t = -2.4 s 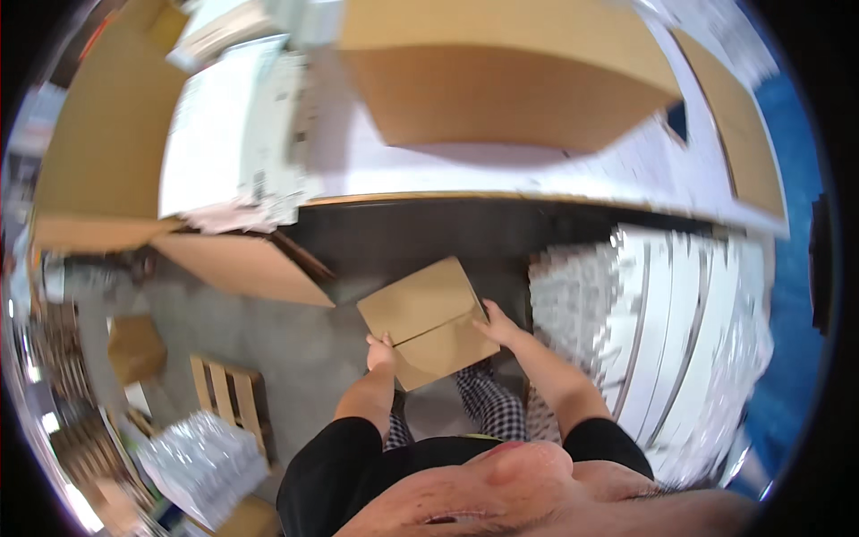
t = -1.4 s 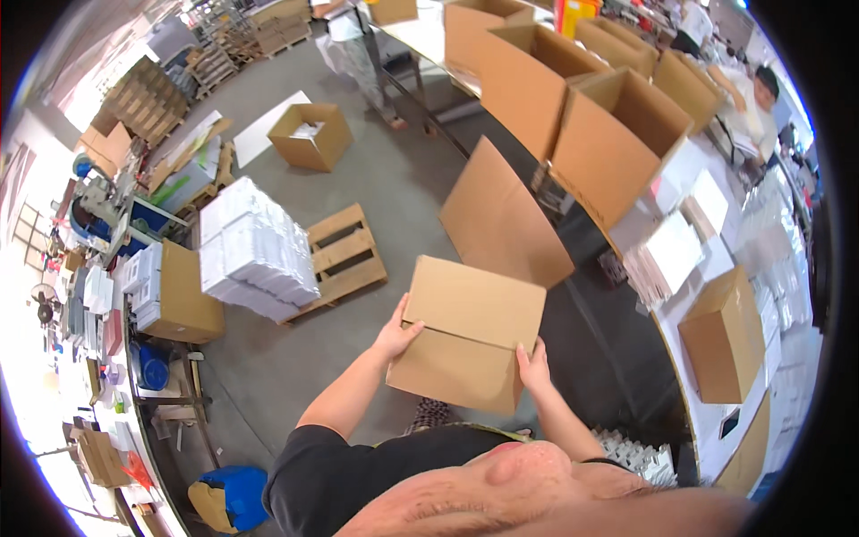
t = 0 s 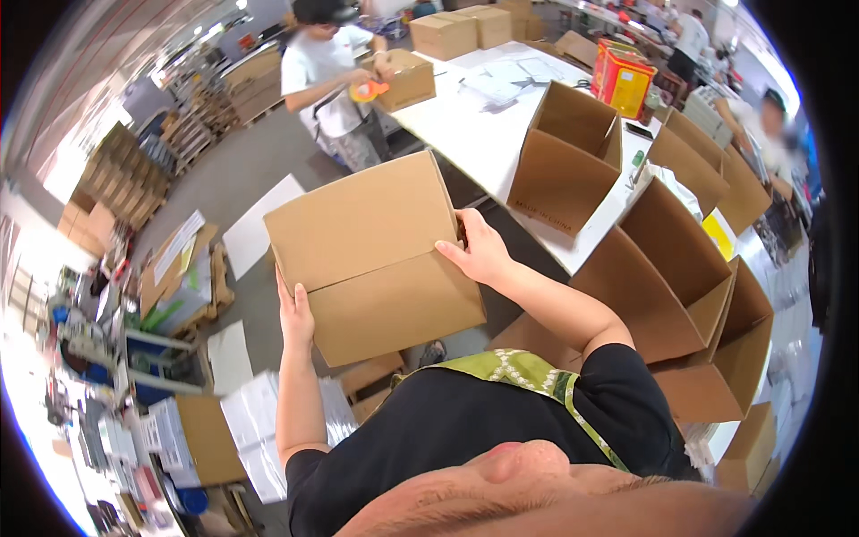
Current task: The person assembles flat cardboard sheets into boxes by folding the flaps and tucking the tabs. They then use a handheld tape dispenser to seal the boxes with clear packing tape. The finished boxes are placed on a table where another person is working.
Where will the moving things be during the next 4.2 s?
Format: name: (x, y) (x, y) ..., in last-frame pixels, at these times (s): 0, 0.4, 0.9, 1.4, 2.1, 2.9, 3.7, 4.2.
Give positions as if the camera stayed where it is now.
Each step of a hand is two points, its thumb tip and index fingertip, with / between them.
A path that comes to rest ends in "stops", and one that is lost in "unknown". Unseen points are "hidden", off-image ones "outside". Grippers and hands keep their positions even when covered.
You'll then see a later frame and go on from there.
small cardboard box: (374, 258) (431, 116) (482, 106) (492, 108) (499, 115) (578, 99) (618, 465) (610, 527)
left hand: (299, 297)/(280, 276) (374, 92)/(373, 85) (444, 58)/(442, 54) (458, 56)/(456, 61) (452, 153)/(450, 156) (469, 43)/(501, 36) (727, 378)/(742, 355) (707, 430)/(700, 447)
right hand: (440, 246)/(454, 217) (478, 86)/(505, 91) (527, 70)/(548, 79) (554, 80)/(557, 92) (548, 76)/(549, 84) (696, 178)/(692, 167) outside outside

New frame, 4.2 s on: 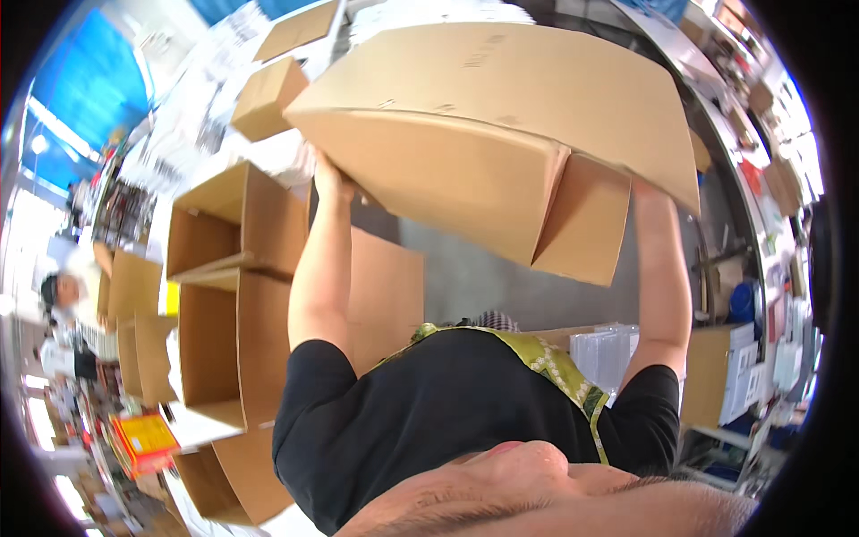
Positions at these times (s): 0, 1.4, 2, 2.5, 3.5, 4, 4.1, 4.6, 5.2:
small cardboard box: (503, 141) (476, 64) (482, 8) (510, 49) (566, 52) (572, 85) (578, 78) (595, 82) (578, 85)
left hand: (310, 147)/(330, 134) (378, 140)/(384, 143) (404, 134)/(375, 144) (494, 109)/(469, 103) (528, 94)/(521, 95) (552, 104)/(553, 101) (544, 93)/(542, 83) (517, 175)/(510, 175) (553, 284)/(545, 287)
right hand: (652, 129)/(635, 110) (492, 64)/(489, 69) (498, 61)/(500, 56) (540, 113)/(537, 115) (573, 84)/(566, 85) (625, 153)/(623, 157) (626, 154)/(625, 157) (609, 115)/(609, 116) (550, 167)/(545, 172)

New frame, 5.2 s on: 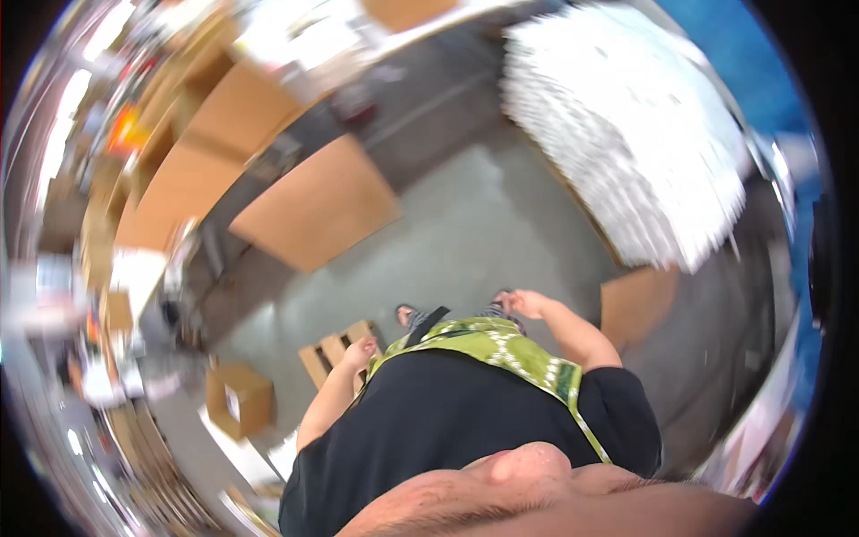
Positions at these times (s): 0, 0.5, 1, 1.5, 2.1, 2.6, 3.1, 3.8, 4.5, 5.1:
large cardboard box: (317, 204) (317, 204) (317, 204) (321, 237) (316, 287) (343, 294) (386, 259) (400, 282) (411, 276) (408, 282)
left hand: (368, 343)/(369, 337) (333, 439)/(336, 435) (374, 453)/(377, 450) (343, 389)/(342, 385) (291, 299)/(284, 282) (306, 358)/(310, 354) (320, 347)/(323, 341) (329, 299)/(307, 279) (386, 251)/(361, 234) (384, 258)/(365, 254)
right hand: (509, 300)/(504, 296) (424, 314)/(423, 302) (334, 228)/(321, 208) (325, 201)/(312, 186) (323, 251)/(319, 249) (319, 222)/(309, 222) (392, 214)/(382, 202) (394, 248)/(386, 218) (396, 247)/(382, 231) (380, 240)/(366, 227)

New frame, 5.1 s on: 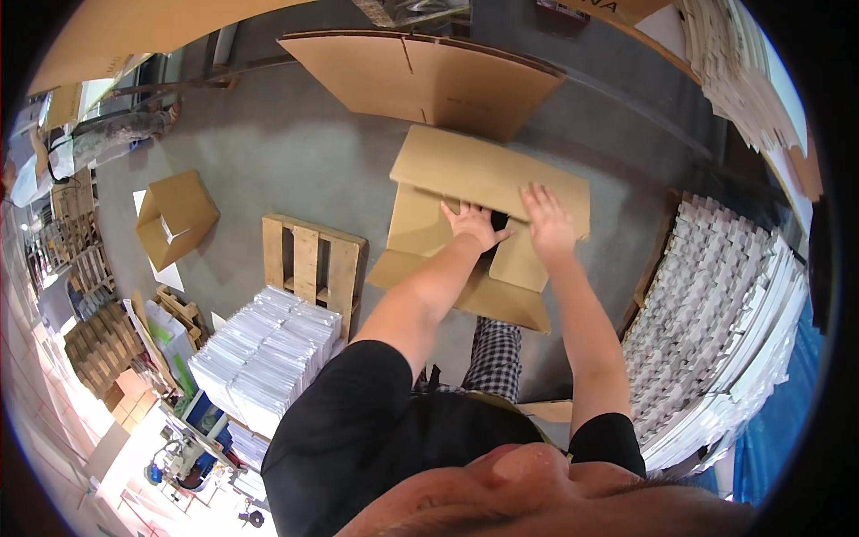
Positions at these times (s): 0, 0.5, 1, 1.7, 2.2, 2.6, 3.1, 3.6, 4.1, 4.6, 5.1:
large cardboard box: (481, 226) (486, 213) (491, 210) (440, 247) (199, 307) (65, 330) hidden hidden hidden (58, 82) hidden
left hand: (512, 238)/(488, 199) (428, 289)/(444, 253) (440, 202)/(427, 165) (366, 367)/(335, 334) (187, 361)/(177, 344) (93, 382)/(97, 372) (27, 357)/(32, 345) unknown
right hand: (528, 221)/(527, 191) (511, 230)/(518, 199) (561, 228)/(568, 231) (557, 309)/(563, 289) (202, 243)/(207, 180) (23, 269)/(23, 225) unknown

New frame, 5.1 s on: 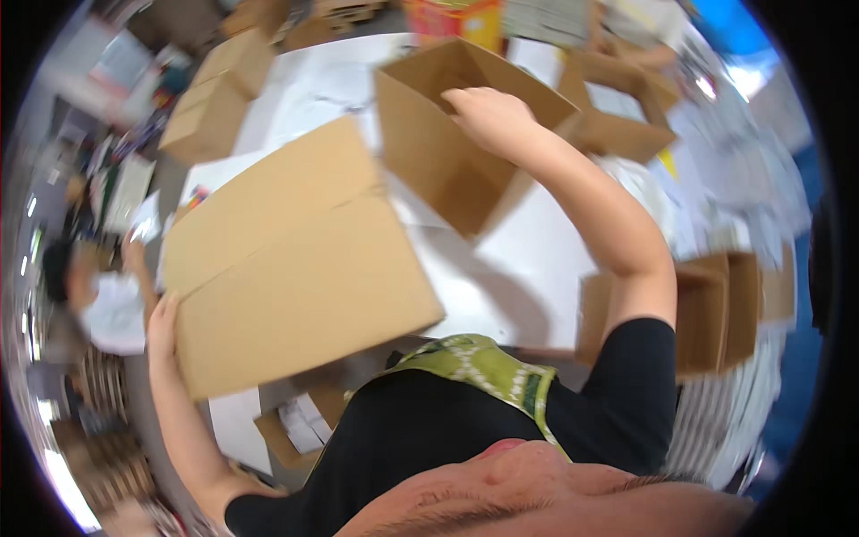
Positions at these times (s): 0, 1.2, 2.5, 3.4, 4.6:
large cardboard box: (295, 262) (287, 226) (322, 215) (310, 295) (336, 244)
open-topped cardboard box: (463, 137) (525, 89) (525, 89) (525, 89) hidden
blue and orange tape dispenser: (196, 199) hidden (208, 186) (216, 146) (181, 210)
left hand: (174, 296)/(182, 291) (238, 186)/(241, 178) (208, 188)/(210, 187) (219, 189)/(221, 187) (246, 220)/(266, 175)
right hand: (457, 115)/(453, 94) (284, 206)/(278, 159) (263, 208)/(288, 163) (215, 161)/(247, 131) (261, 149)/(307, 137)

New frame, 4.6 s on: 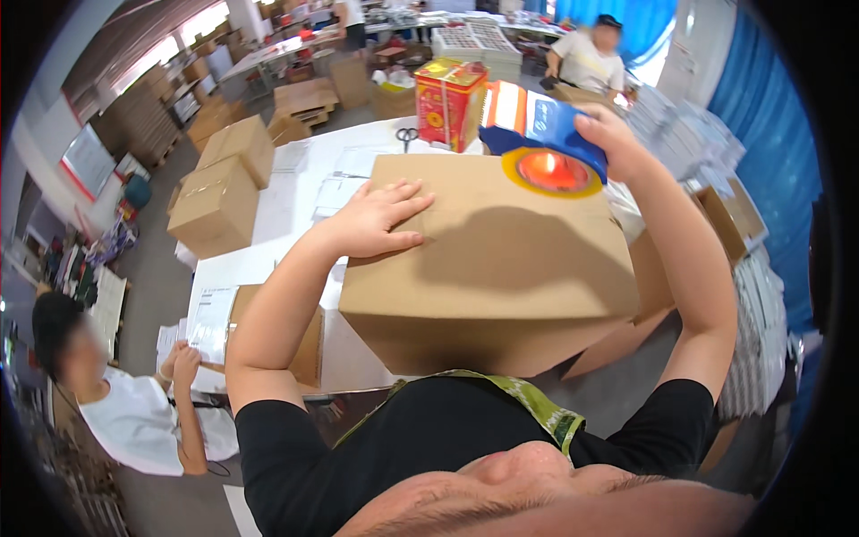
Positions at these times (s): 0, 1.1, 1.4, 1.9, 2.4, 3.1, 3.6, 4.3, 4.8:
blue and orange tape dispenser: (544, 140) (532, 173) (531, 175) (452, 179) (450, 186) (463, 187) (452, 188) (659, 229) (638, 239)
left hand: (418, 241)/(428, 198) (466, 143)/(487, 180) (464, 150)/(461, 177) (342, 183)/(326, 203) (382, 210)/(384, 241) (369, 240)/(370, 215) (389, 239)/(362, 169) (384, 245)/(370, 169) (555, 198)/(545, 168)
right hand: (563, 123)/(545, 134) (554, 134)/(542, 166) (540, 131)/(534, 158) (430, 141)/(447, 156) (424, 151)/(443, 159) (439, 150)/(463, 164) (420, 153)/(441, 162) (668, 211)/(658, 215) (646, 220)/(634, 227)

